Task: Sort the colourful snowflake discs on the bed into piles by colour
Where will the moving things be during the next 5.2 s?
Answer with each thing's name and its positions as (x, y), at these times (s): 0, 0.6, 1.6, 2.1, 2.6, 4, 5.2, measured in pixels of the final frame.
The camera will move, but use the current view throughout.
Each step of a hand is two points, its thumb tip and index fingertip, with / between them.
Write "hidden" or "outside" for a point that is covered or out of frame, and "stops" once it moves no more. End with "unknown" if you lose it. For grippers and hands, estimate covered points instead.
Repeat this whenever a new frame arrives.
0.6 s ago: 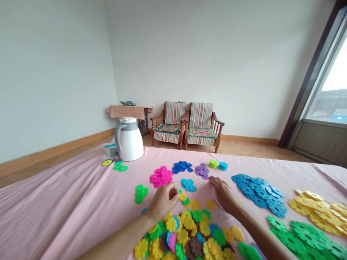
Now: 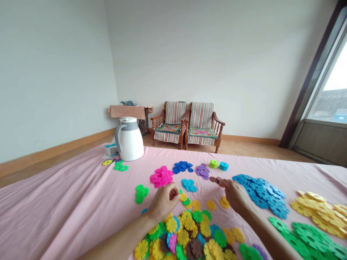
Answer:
brown snowflake disc: (196, 247) (196, 247) (196, 247) (196, 247) (196, 247) (192, 253) (191, 254)
right hand: (227, 189)/(217, 185) (211, 223)/(205, 222) (225, 187)/(222, 187) (206, 223)/(201, 224) (194, 238)/(190, 231) outside/(193, 248) outside/(192, 256)

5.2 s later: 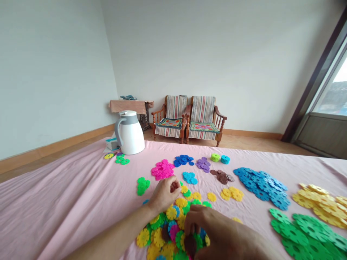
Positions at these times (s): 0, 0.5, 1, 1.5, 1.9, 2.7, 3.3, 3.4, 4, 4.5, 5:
brown snowflake disc: (190, 244) (193, 244) (221, 178) (221, 177) (221, 177) hidden hidden hidden hidden hidden hidden
yellow snowflake disc: (211, 196) (211, 196) (211, 196) (213, 198) (232, 191) (234, 193) hidden hidden hidden hidden hidden
yellow snowflake disc: hidden hidden hidden hidden hidden hidden (204, 211) (204, 211) (205, 211) (221, 196) (232, 195)
right hand: outside/(191, 245) (203, 242)/(199, 234) (223, 180)/(223, 182) (217, 195)/(217, 194) (231, 184)/(232, 189) (203, 197)/(201, 197) (221, 198)/(219, 199) (216, 211)/(209, 204) (211, 214)/(206, 208) (221, 196)/(224, 198) (238, 188)/(236, 189)

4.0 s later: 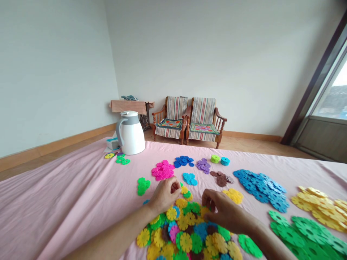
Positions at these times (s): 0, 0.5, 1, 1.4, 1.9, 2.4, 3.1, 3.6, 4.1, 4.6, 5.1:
yellow snowflake disc: (205, 212) (221, 197) (232, 197) hidden hidden hidden hidden hidden hidden hidden hidden
brown snowflake disc: hidden hidden hidden hidden hidden (191, 224) (215, 183) (220, 182) hidden hidden hidden
left hand: (181, 190)/(180, 191) (180, 189)/(180, 191) (181, 190)/(181, 191) (182, 190)/(183, 191) (181, 215)/(184, 210) (179, 209)/(184, 209) stops
right hand: (211, 215)/(206, 209) (221, 197)/(224, 199) (238, 190)/(236, 191) (216, 195)/(213, 198) (202, 226)/(194, 224) (195, 234)/(188, 224) (217, 182)/(216, 185) (206, 213)/(201, 214) (206, 217)/(202, 215) (210, 206)/(205, 205) (205, 214)/(203, 212)

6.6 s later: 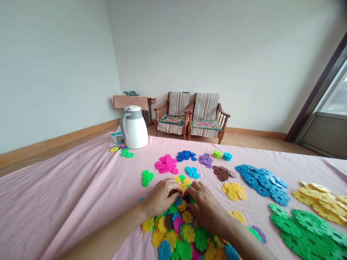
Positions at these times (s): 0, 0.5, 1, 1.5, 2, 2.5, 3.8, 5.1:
brown snowflake disc: (187, 199) (208, 179) (222, 173) (222, 173) hidden hidden hidden hidden
green snowflake disc: (182, 178) (182, 178) (182, 178) (182, 178) hidden hidden (164, 178) (151, 176)
left hand: (179, 193)/(184, 197) (178, 192)/(183, 194) (173, 187)/(182, 185) (176, 187)/(185, 186) (180, 191)/(190, 186) (188, 200)/(188, 189) (166, 176)/(168, 178) (193, 202)/(198, 195)
right hand: (191, 205)/(185, 201) (210, 180)/(212, 182) (225, 173)/(222, 174) (209, 194)/(198, 195) (202, 194)/(191, 192) (210, 190)/(203, 192) stops

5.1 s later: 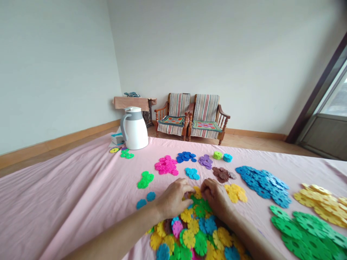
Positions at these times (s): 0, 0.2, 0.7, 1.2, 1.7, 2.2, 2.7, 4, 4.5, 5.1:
green snowflake disc: hidden hidden hidden hidden (190, 201) (157, 172) (146, 172) stops
heap of mixed-colour snowflake discs: (192, 229) (192, 229) (192, 229) (192, 229) (192, 229) (192, 229) (191, 231) (186, 212) (185, 209) (191, 212)
left hand: (193, 203)/(198, 197) (196, 205)/(198, 199) (195, 205)/(203, 193) (196, 206)/(199, 199) (195, 203)/(199, 203) (158, 171)/(157, 174) outside/(186, 213) (233, 258)/(238, 232) (245, 252)/(245, 243) (192, 206)/(198, 205)
right hand: (208, 192)/(203, 195) (208, 192)/(203, 195) (206, 194)/(199, 191) (206, 193)/(199, 191) (204, 190)/(200, 191) (204, 189)/(200, 191) (204, 188)/(200, 190) (228, 172)/(224, 172) (232, 171)/(228, 171) (207, 188)/(202, 184)

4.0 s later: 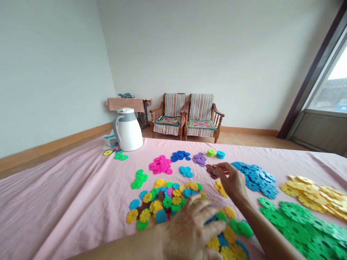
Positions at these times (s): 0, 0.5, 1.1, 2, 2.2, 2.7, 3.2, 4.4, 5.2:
left hand: (222, 249)/(227, 225) (233, 243)/(234, 235) (184, 203)/(191, 202) (185, 202)/(188, 191) (182, 198)/(183, 185) (179, 197)/(181, 184) (179, 199)/(182, 188) (178, 199)/(181, 191) (179, 198)/(181, 192)
right hand: (219, 169)/(216, 169) (223, 168)/(220, 167) (200, 186)/(195, 181) (207, 178)/(201, 179) (196, 181)/(191, 184) (192, 185)/(190, 188) (192, 181)/(185, 181) (189, 186)/(180, 187) (190, 184)/(179, 182)

